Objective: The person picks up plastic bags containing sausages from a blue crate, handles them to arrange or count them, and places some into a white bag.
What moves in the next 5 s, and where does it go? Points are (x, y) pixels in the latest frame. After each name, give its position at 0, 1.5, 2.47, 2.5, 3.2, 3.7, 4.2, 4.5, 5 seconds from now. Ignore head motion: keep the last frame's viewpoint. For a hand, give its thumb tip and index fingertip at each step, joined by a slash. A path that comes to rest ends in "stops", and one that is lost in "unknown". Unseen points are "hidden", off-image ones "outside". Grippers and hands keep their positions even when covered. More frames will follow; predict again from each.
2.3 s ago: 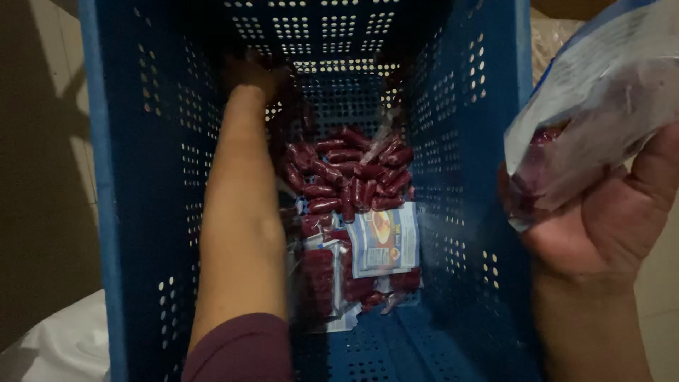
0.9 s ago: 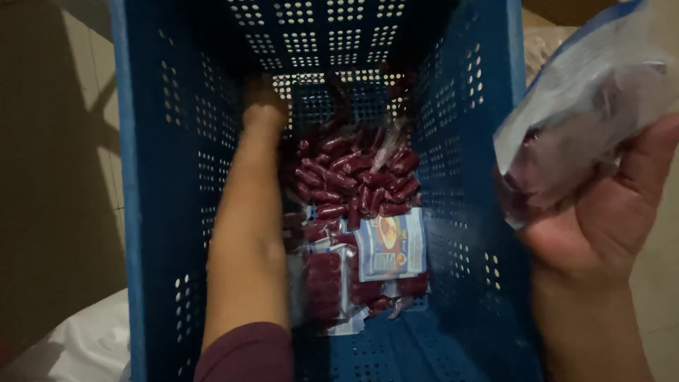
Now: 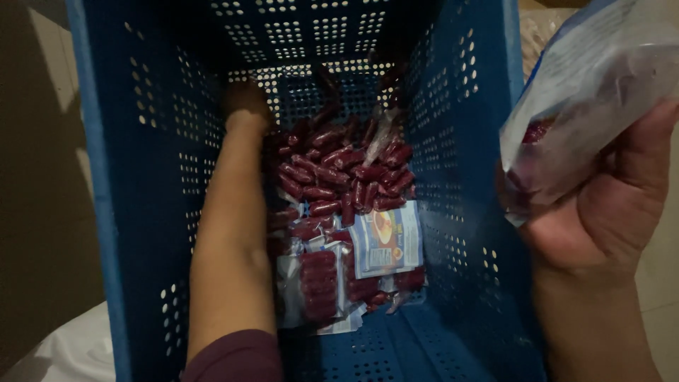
clear plastic pouch packed with red sausages: (589, 111) (592, 102) (570, 118) (579, 121) (503, 293) outside outside outside outside
small red sausage: hidden hidden (299, 117) (299, 117) (311, 170) (303, 217) hidden hidden hidden
left hand: (266, 103)/(261, 98) (328, 108)/(306, 81) (302, 128)/(303, 119) (302, 130)/(303, 121) (291, 181)/(270, 153) (315, 240)/(293, 211) (335, 246)/(319, 249) (341, 248)/(323, 256) (313, 260)/(291, 277)
right hand: (666, 107)/(620, 51) outside/(606, 66) outside/(615, 71) outside/(615, 74) (556, 155)/(453, 152) (456, 198)/(374, 194) (380, 249)/(358, 226) (374, 219)/(358, 207) (385, 249)/(355, 225)

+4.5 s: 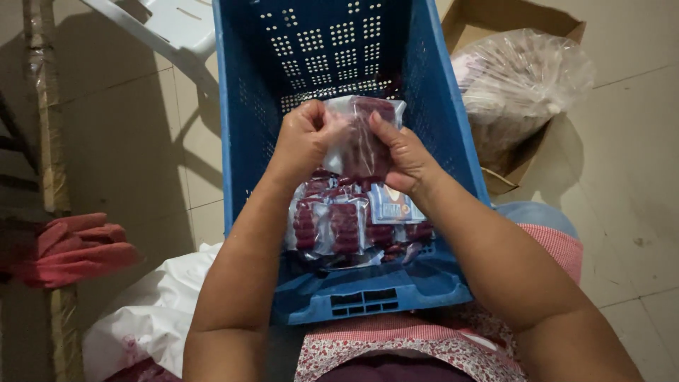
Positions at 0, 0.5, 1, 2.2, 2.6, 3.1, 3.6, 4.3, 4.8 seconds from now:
clear plastic pouch packed with red sausages: (363, 138) (361, 139) (381, 130) (375, 123) (371, 126) (339, 160) (303, 220) stops
plastic pouch with blue and red label: (396, 203) (396, 203) (396, 203) (396, 203) (396, 203) (396, 203) (396, 203) (397, 201) (354, 150)
scrap of pink sausage casing: hidden (333, 120) (138, 253) hidden hidden hidden hidden hidden hidden
left hand: (347, 122)/(338, 127) (332, 121)/(322, 127) (117, 258)/(108, 258) (354, 163)/(335, 125) (347, 132)/(338, 133) (331, 126)/(330, 121) (276, 196)/(280, 193) (381, 198)/(371, 195) (334, 151)/(335, 149)
right hand: (366, 116)/(359, 120) (367, 113)/(355, 117) (416, 101)/(408, 107) (406, 93)/(380, 97) (387, 97)/(372, 102) (405, 85)/(387, 95) (438, 78)/(420, 81) (421, 75)/(412, 85) (419, 76)/(408, 79)

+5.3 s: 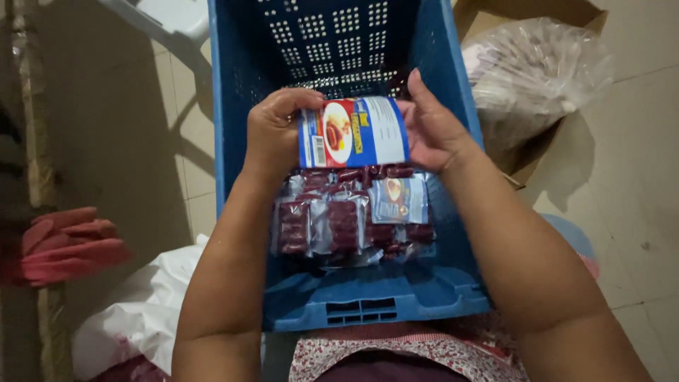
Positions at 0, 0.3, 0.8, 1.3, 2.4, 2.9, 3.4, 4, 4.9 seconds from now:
plastic pouch with blue and red label: (353, 133) (370, 133) (386, 132) (391, 135) (392, 156) (388, 156) (378, 95) (411, 78) (411, 59)
small red sausage: hidden hidden hidden hidden (377, 139) (381, 130) (385, 120) (406, 102) (403, 103)
left hand: (331, 120)/(319, 103) (323, 142)/(331, 112) (387, 119)/(384, 120) (335, 155)/(324, 150) (378, 152)/(377, 136) (378, 160)/(380, 161) (351, 125)/(349, 125) (383, 100)/(370, 100) (369, 73)/(355, 80)
right hand: (411, 73)/(360, 108) (387, 118)/(382, 111) (387, 105)/(406, 126) (415, 122)/(391, 104) (393, 127)/(394, 121) (382, 140)/(381, 138) (422, 75)/(426, 66) (422, 76)/(409, 73) (419, 79)/(398, 81)

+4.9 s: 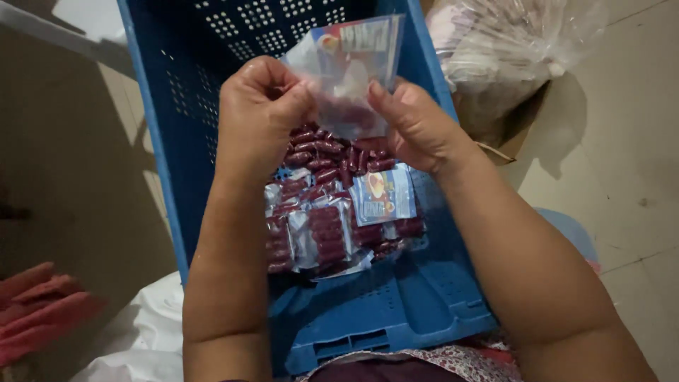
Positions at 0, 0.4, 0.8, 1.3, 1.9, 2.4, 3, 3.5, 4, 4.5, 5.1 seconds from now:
plastic pouch with blue and red label: (350, 76) (355, 79) (353, 70) (359, 78) (342, 92) (358, 88) (361, 92) (367, 94) (368, 100) (362, 105) (359, 113)
small red sausage: (359, 112) (369, 116) (378, 125) (364, 128) hidden hidden hidden hidden hidden hidden hidden
small red sausage: hidden hidden hidden (269, 93) (318, 106) hidden hidden hidden hidden hidden hidden
left hand: (313, 84)/(295, 97) (288, 99)/(269, 73) (302, 165)/(297, 153) (273, 104)/(271, 95) (342, 123)/(324, 110) (349, 109)/(336, 115) (355, 117)/(347, 120) (344, 117)/(324, 130) (350, 112)/(320, 96) (327, 109)/(318, 94) (314, 103)/(324, 90)
right hand: (372, 86)/(352, 81) (373, 111)/(366, 93) (380, 102)/(373, 94) (391, 67)/(363, 65) (359, 83)/(342, 87) (373, 79)/(356, 79) (384, 75)/(356, 87) (383, 82)/(364, 90) (373, 89)/(361, 92) (353, 106)/(366, 102) (352, 107)/(346, 101)

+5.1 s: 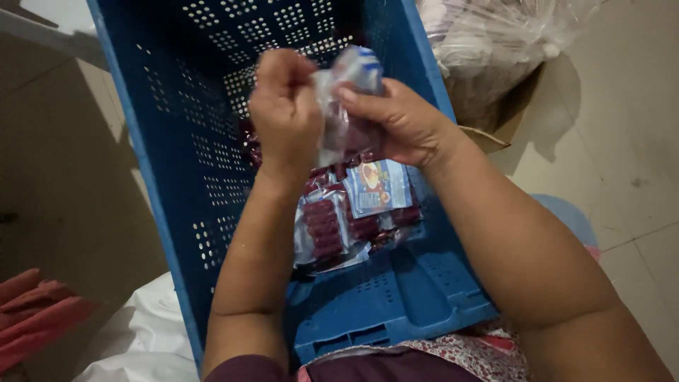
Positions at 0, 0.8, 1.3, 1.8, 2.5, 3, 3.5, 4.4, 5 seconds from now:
plastic pouch with blue and red label: (348, 104) (366, 69) (343, 78) (348, 72) (354, 83) (362, 77) (368, 69) (352, 85) (359, 85)
small red sausage: hidden hidden (320, 141) (267, 72) hidden hidden hidden hidden hidden
small red sausage: hidden hidden hidden hidden hidden hidden (317, 136) (325, 67) hidden
left hand: (300, 95)/(309, 81) (301, 89)/(277, 93) (324, 150)/(312, 129) (255, 87)/(253, 68) (331, 93)/(313, 107) (320, 124)/(321, 127) (321, 148)/(318, 118) (330, 70)/(324, 53) (344, 73)/(332, 74)
right hand: (339, 98)/(334, 91) (374, 72)/(380, 68) (362, 100)/(348, 73) (389, 42)/(360, 50) (359, 68)/(352, 67) (416, 28)/(361, 37) (402, 36)/(376, 46) (351, 78)/(351, 65) (357, 58)/(353, 61)

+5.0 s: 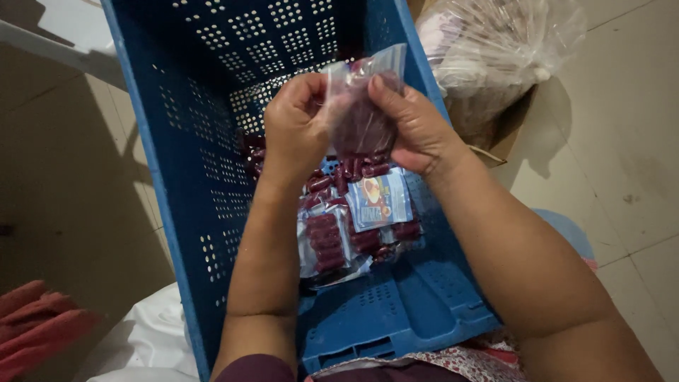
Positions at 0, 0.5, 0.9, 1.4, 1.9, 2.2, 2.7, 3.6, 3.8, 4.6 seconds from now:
plastic pouch with blue and red label: (364, 103) (362, 107) (365, 97) (375, 93) (368, 87) (362, 94) (359, 108) (368, 104) stops
small red sausage: hidden hidden hidden (304, 156) (283, 91) (299, 94) hidden hidden hidden hidden
left hand: (351, 93)/(340, 93) (343, 102)/(320, 122) (295, 105)/(280, 89) (314, 178)/(308, 165) (284, 103)/(288, 81) (295, 105)/(287, 85) (354, 116)/(340, 114) (359, 93)/(348, 95) (354, 79)/(339, 85) (309, 103)/(276, 98)
right hand: (362, 79)/(358, 81) (376, 78)/(360, 81) (394, 73)/(363, 71) (414, 64)/(388, 65) (442, 38)/(369, 41) (429, 42)/(358, 46) (354, 95)/(355, 95) (372, 69)/(358, 80) (380, 62)/(358, 75) (394, 76)/(363, 67)

